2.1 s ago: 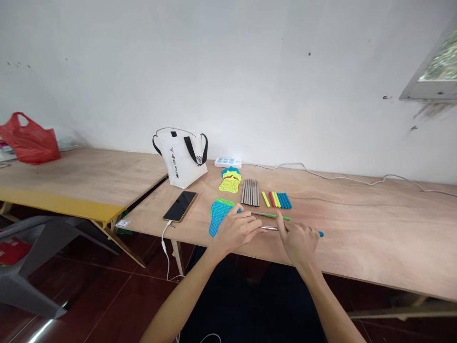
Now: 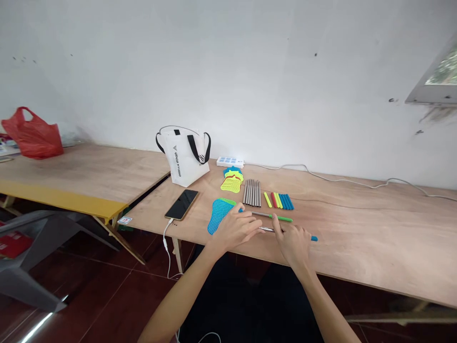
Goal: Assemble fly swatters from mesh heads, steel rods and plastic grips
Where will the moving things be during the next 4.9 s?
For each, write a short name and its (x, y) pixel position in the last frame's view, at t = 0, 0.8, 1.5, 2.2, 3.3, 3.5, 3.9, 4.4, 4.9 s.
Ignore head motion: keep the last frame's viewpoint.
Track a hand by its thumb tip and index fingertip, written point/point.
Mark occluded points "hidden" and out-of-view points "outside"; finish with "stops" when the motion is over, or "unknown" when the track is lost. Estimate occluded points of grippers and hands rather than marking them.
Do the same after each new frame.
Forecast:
blue fly swatter: (261, 229) (261, 217) (264, 218) (265, 229) (249, 228) (250, 230) (251, 223) stops
green fly swatter: (254, 213) (254, 213) (254, 213) (254, 213) (252, 216) (252, 217) (260, 199) (255, 213) (257, 222)
left hand: (265, 230)/(254, 230) (248, 217)/(238, 219) (239, 215)/(230, 217) (270, 231)/(259, 230) (244, 227)/(244, 228) (244, 231)/(245, 232) (244, 221)/(246, 222) (252, 213)/(247, 215) (257, 222)/(251, 224)
right hand: (273, 217)/(278, 239) (286, 218)/(285, 220) (317, 216)/(325, 235) (276, 217)/(280, 231) (276, 219)/(274, 223) (277, 218)/(275, 223) (295, 210)/(293, 210) (289, 215)/(286, 215) (268, 224)/(267, 227)

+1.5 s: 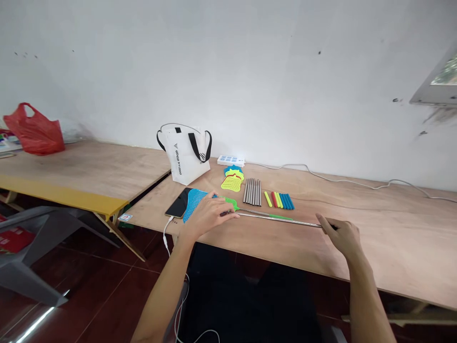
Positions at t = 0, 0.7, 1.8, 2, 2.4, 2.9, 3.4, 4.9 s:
blue fly swatter: (264, 217) (265, 228) (249, 226) (250, 228) (251, 222) stops
green fly swatter: (253, 212) (253, 212) (252, 215) (252, 216) (261, 198) (255, 212) (257, 221) (287, 213)
left hand: (239, 214)/(230, 216) (270, 230)/(259, 229) (244, 225)/(244, 227) (244, 229)/(245, 231) (245, 220)/(247, 221) (252, 212)/(248, 214) (257, 221)/(251, 223) (243, 205)/(238, 205)
right hand: (318, 216)/(325, 235) (277, 217)/(280, 230) (276, 219)/(274, 222) (277, 217)/(275, 222) (296, 209)/(294, 210) (290, 214)/(286, 215) (269, 224)/(267, 226) (328, 210)/(335, 231)

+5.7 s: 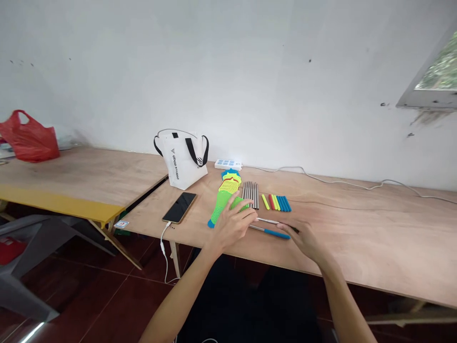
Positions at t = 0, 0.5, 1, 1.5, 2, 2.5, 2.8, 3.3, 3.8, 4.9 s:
green fly swatter: (261, 219) (263, 217) (260, 209) (250, 212) (228, 201) (227, 206) (225, 209) (223, 212) (234, 223) (244, 207)
left hand: (253, 217)/(257, 219) (261, 219)/(263, 217) (261, 212)/(270, 210) (242, 201)/(248, 206) (193, 181)/(198, 186) (181, 185)/(195, 187) (171, 188)/(188, 193) (172, 193)/(190, 203) (214, 202)/(223, 217) (248, 202)/(258, 210)
right hand: (283, 224)/(278, 228) (274, 221)/(272, 222) (269, 221)/(265, 228) (261, 229)/(267, 245) (295, 232)/(303, 248) (295, 230)/(299, 242) (294, 228)/(302, 241) (286, 231)/(292, 243) (249, 232)/(247, 243) (273, 223)/(270, 223)

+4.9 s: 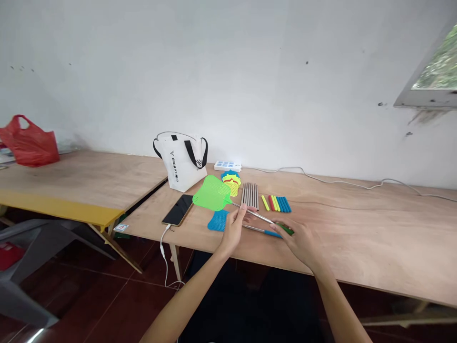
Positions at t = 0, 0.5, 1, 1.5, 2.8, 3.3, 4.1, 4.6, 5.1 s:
blue fly swatter: (248, 227) (248, 227) (248, 227) (248, 226) (252, 219) stops
green fly swatter: (243, 209) (246, 210) (243, 232) (245, 229) (251, 223) stops
left hand: (247, 204)/(257, 211) (251, 207)/(262, 217) (254, 236)/(247, 243) (231, 227)/(235, 221) (226, 211)/(226, 206) stops
right hand: (272, 224)/(270, 224) (270, 224)/(266, 224) (265, 236)/(264, 239) (270, 235)/(267, 235) (296, 222)/(288, 220) (295, 222)/(296, 222) (287, 222)/(286, 223) (287, 222)/(286, 224) (293, 222)/(288, 224)

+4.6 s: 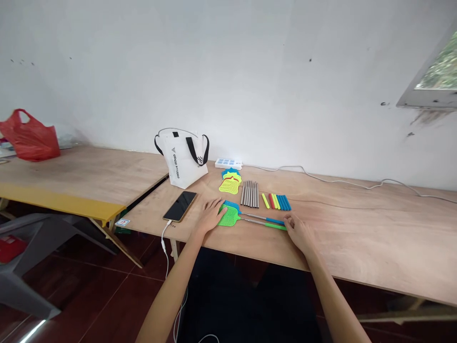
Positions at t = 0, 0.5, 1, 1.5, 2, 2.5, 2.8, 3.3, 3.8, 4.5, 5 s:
blue fly swatter: (251, 216) (253, 216) (251, 218) (248, 222) (253, 223) (335, 212) (340, 216) (339, 215) (334, 213) (339, 217) (339, 217)
green fly swatter: (250, 220) (251, 221) (250, 221) (246, 224) (250, 224) (333, 211) (338, 219) (337, 218) (331, 213) stops
left hand: (226, 208)/(226, 201) (226, 208)/(226, 202) (226, 209)/(226, 204) (230, 209)/(225, 209) (224, 200)/(222, 206) (226, 202)/(224, 206) (226, 204)/(225, 207) (226, 207)/(226, 210) (226, 207)/(226, 210) (226, 208)/(226, 210) (244, 210)/(239, 200)
right hand: (287, 220)/(286, 222) (292, 221)/(288, 222) (275, 227)/(273, 222) (266, 227)/(262, 222) (271, 228)/(266, 226) (343, 225)/(345, 222) (347, 232)/(345, 226) (355, 238)/(358, 244) (348, 229)/(351, 234) (288, 226)/(289, 218) (280, 214)/(285, 200)

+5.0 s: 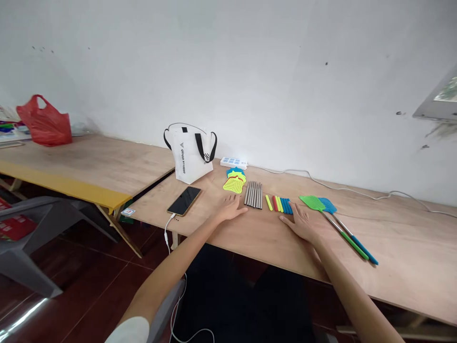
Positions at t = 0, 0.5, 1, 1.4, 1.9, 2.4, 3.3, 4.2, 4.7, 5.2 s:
yellow plastic grip: (269, 203) (269, 203) (265, 201) (263, 207) (264, 229) (274, 227) (280, 227) (284, 226) stops
red plastic grip: (275, 203) (273, 202) (268, 201) (267, 203) hidden hidden (284, 225) (288, 225) stops
bunch of yellow and blue grips: (284, 205) (280, 203) (276, 201) stops
steel rod: (259, 195) (259, 195) (259, 195) (260, 196) (261, 196) (262, 198) (278, 235) (265, 220) stops
steel rod: (261, 195) (261, 195) (261, 195) (262, 196) (264, 196) (264, 199) (281, 235) (267, 216) stops
left hand: (247, 210)/(242, 200) (262, 209)/(257, 195) (262, 208)/(262, 201) (260, 206)/(263, 201) (262, 208)/(264, 203) (262, 215)/(265, 209) (271, 240)/(278, 242) (253, 204)/(251, 204) (244, 188)/(231, 178) (237, 194)/(228, 182)
right hand: (283, 217)/(289, 203) (272, 210)/(277, 199) (266, 208)/(268, 197) (263, 219)/(260, 207) (262, 233)/(260, 233) (277, 229)/(271, 227) (282, 228)/(276, 224) (280, 226)/(275, 220) (267, 229)/(259, 222) (267, 229)/(259, 223)

